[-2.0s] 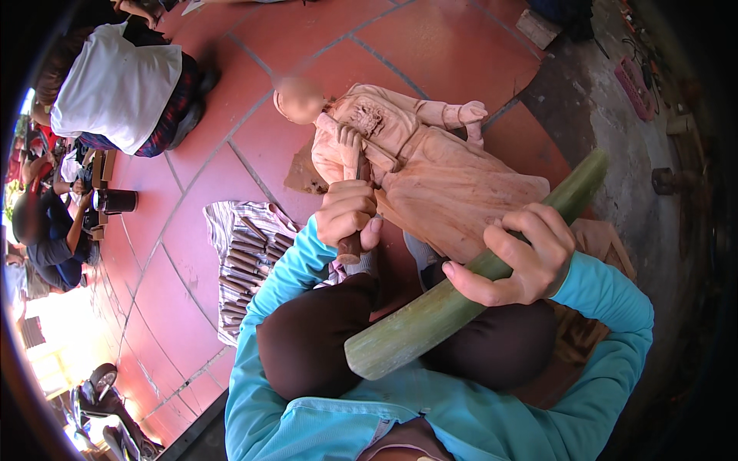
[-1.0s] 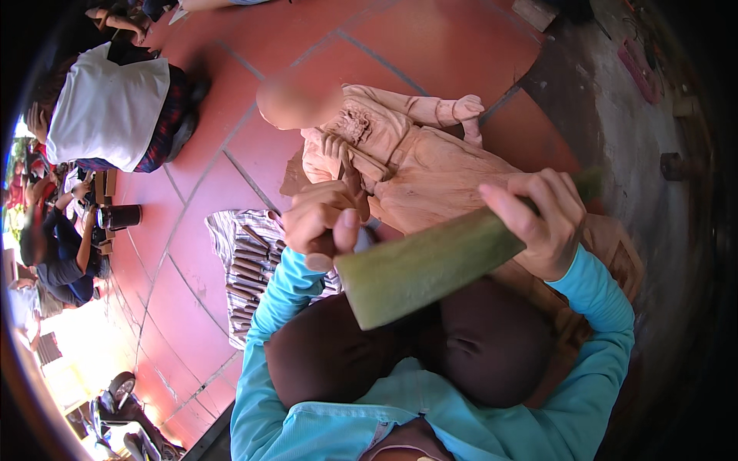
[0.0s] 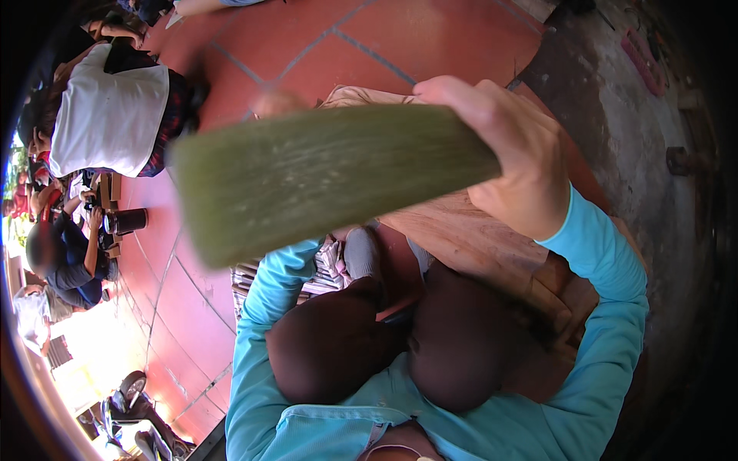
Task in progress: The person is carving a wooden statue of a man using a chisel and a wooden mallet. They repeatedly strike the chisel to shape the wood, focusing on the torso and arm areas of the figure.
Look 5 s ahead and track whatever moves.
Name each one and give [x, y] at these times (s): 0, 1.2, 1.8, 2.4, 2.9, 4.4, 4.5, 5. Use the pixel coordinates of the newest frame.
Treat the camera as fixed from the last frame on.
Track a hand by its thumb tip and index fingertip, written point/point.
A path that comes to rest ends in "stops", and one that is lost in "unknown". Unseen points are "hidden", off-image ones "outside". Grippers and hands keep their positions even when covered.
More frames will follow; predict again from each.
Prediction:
green club mallet: [375, 165] [392, 73] [406, 55] [414, 51] [448, 32] [421, 5] [421, 4] [411, 35]
wooden-handled chisel: hidden hidden [338, 103] [345, 95] [283, 84] [328, 74] [331, 74] [346, 67]
left hand: [343, 157]/[339, 157] [344, 106]/[345, 94] [369, 91]/[361, 91] [370, 85]/[363, 87] [310, 57]/[297, 86] [353, 57]/[340, 79] [357, 59]/[346, 78] [370, 68]/[351, 83]
right hand: [447, 141]/[412, 100] [463, 82]/[424, 27] [457, 75]/[428, 20] [455, 74]/[435, 25] [459, 69]/[449, 25] [441, 56]/[433, 16] [441, 55]/[431, 14] [452, 56]/[431, 17]

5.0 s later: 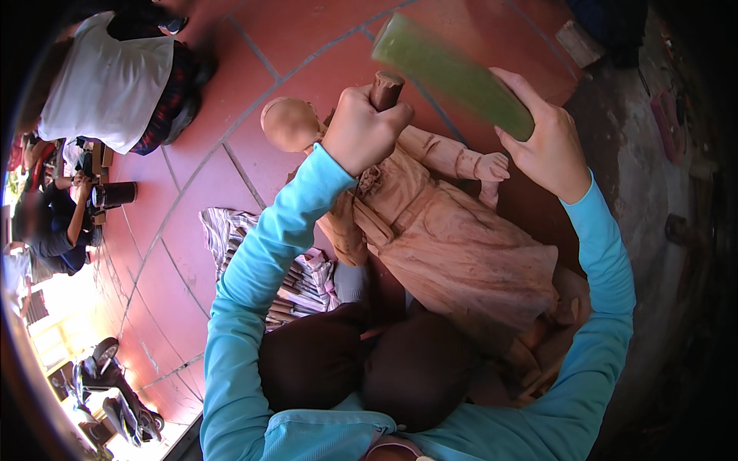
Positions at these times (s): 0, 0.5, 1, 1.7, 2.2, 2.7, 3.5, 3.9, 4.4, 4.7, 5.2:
green club mallet: [465, 83] [463, 87] [510, 82] [524, 89] [440, 93] [445, 99] [456, 101] [468, 86] [497, 90] [502, 91] [515, 89]
wooden-handled chisel: [381, 104] [395, 105] [351, 130] [342, 133] [350, 138] [347, 134] [354, 115] [354, 113] [380, 116] [369, 113] [370, 122]
left hand: [407, 110]/[383, 126] [420, 111]/[405, 120] [390, 97]/[373, 116] [383, 112]/[369, 133] [385, 124]/[378, 141] [388, 121]/[376, 140] [389, 97]/[379, 124] [393, 104]/[378, 127] [410, 117]/[387, 130] [402, 114]/[383, 128] [404, 112]/[385, 126]
right hand: [503, 121]/[494, 70] [511, 124]/[497, 76] [502, 123]/[507, 79] [501, 135]/[501, 91] [510, 124]/[474, 61] [509, 131]/[488, 76] [506, 156]/[499, 97] [507, 134]/[502, 79] [502, 133]/[502, 79] [508, 131]/[499, 75] [513, 123]/[502, 69]

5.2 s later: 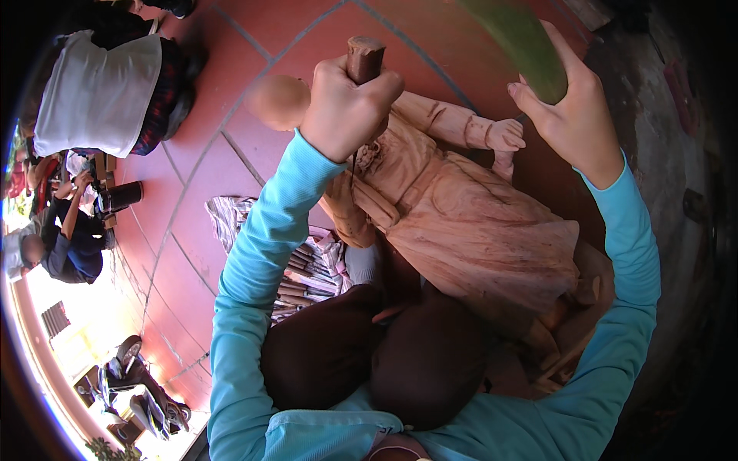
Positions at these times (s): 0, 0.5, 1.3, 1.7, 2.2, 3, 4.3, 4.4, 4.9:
green club mallet: [525, 46] [474, 41] [500, 53] [474, 51] [512, 21] [457, 52] [585, 146] [589, 155] [602, 195]
wooden-handled chisel: [361, 92] [334, 78] [410, 88] [400, 72] [323, 56] [342, 97] [449, 255] [431, 226] [434, 209]
left hand: [399, 78]/[378, 96] [379, 65]/[365, 88] [420, 85]/[389, 95] [422, 86]/[401, 96] [378, 56]/[355, 80] [386, 106]/[363, 126] [488, 285]/[499, 260] [484, 262]/[497, 245] [498, 248]/[499, 194]
right hand: [526, 85]/[508, 24] [515, 96]/[506, 37] [528, 87]/[515, 33] [521, 91]/[503, 36] [528, 93]/[522, 34] [517, 108]/[506, 38] [536, 166]/[546, 150] [539, 166]/[549, 154] [548, 189]/[550, 175]

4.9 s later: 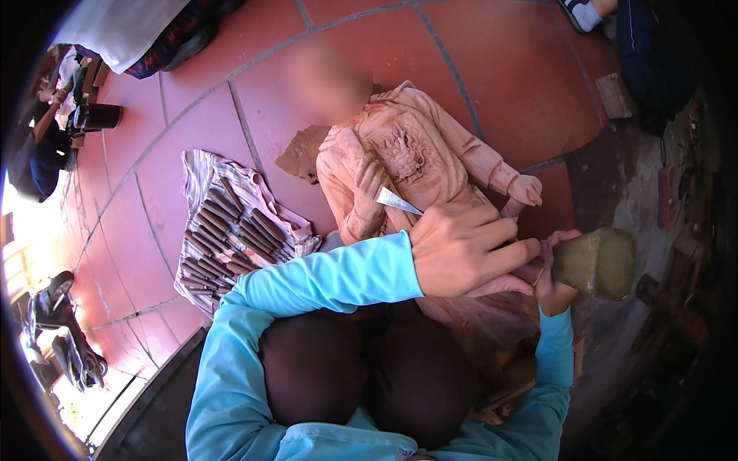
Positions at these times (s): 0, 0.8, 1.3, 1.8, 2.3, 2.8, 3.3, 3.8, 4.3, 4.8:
green club mallet: [589, 263] [633, 260] [608, 252] [631, 271] [641, 278] [605, 246] [625, 253] [639, 258] [591, 221] [627, 231]
wooden-handled chisel: [467, 239] [477, 229] [440, 267] [476, 241] [478, 232] [479, 230] [471, 245] [479, 223] [482, 212] [482, 210]
left hand: [514, 288]/[532, 243] [516, 284]/[528, 213] [515, 327]/[528, 275] [520, 290]/[532, 227] [526, 291]/[535, 218] [520, 285]/[529, 216] [520, 316]/[538, 261] [527, 277]/[534, 215] [530, 262]/[535, 198] [528, 256]/[531, 189]
right hand: [544, 245]/[552, 235] [569, 243]/[571, 236] [579, 245]/[584, 240] [574, 249]/[577, 251] [576, 252]/[592, 245] [569, 246]/[582, 233] [572, 247]/[582, 240] [575, 248]/[579, 248] [569, 240]/[580, 230] [572, 237]/[587, 222]

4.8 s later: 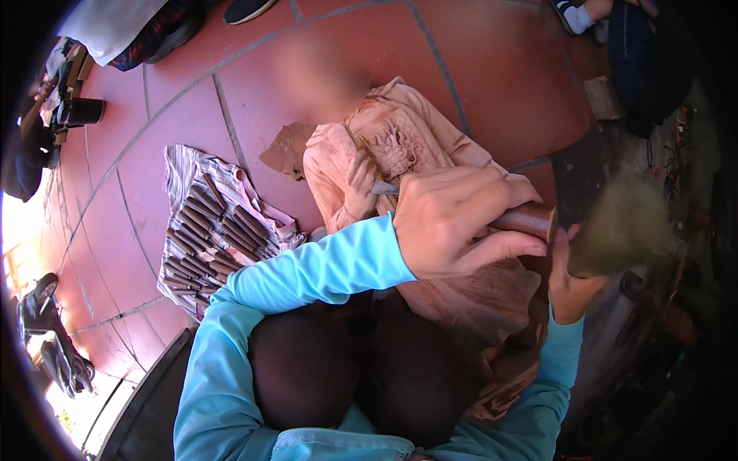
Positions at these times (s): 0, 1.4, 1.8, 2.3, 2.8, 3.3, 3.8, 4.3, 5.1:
green club mallet: [617, 230] [602, 243] [616, 269] [634, 265] [608, 270] [611, 270] [628, 277] [630, 259] [619, 265]
wooden-handled chisel: [479, 210] [468, 223] [467, 220] [462, 219] [466, 229] [464, 227] [466, 220] [465, 212] [460, 215]
left hand: [523, 255]/[528, 191] [512, 268]/[520, 213] [508, 274]/[515, 212] [505, 275]/[510, 201] [509, 284]/[520, 226] [511, 283]/[519, 221] [511, 277]/[517, 203] [510, 270]/[514, 199] [510, 276]/[516, 201]
right hand: [562, 236]/[577, 221] [546, 246]/[565, 231] [559, 246]/[564, 241] [561, 250]/[574, 233] [556, 251]/[569, 240] [553, 255]/[563, 251] [563, 246]/[577, 235] [565, 241]/[575, 231] [558, 249]/[565, 245]

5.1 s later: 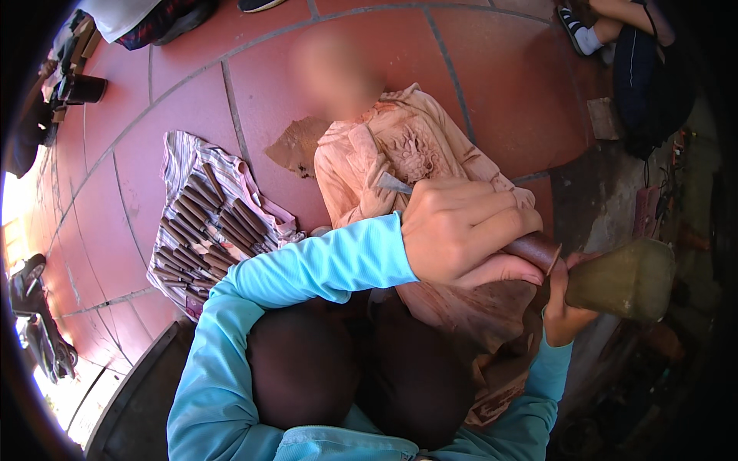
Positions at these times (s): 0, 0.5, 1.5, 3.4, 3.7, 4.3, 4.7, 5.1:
green club mallet: [616, 281] [598, 238] [636, 266] [625, 250] [621, 255] [479, 147] [479, 135] [483, 119]
wooden-handled chisel: [481, 226] [484, 210] [481, 231] [299, 109] [313, 120] [345, 138] [364, 150] [382, 161]
left hand: [522, 287]/[535, 217] [520, 273]/[526, 194] [526, 290]/[535, 218] [264, 60]/[286, 33] [272, 74]/[317, 44] [336, 131]/[319, 103] [330, 121]/[334, 104] [362, 88]/[369, 92]
right hand: [559, 263]/[567, 259] [578, 244]/[586, 244] [574, 254]/[590, 241] [569, 252]/[577, 252] [562, 255]/[570, 254] [558, 208]/[587, 142] [590, 179]/[598, 106] [589, 174]/[589, 102]

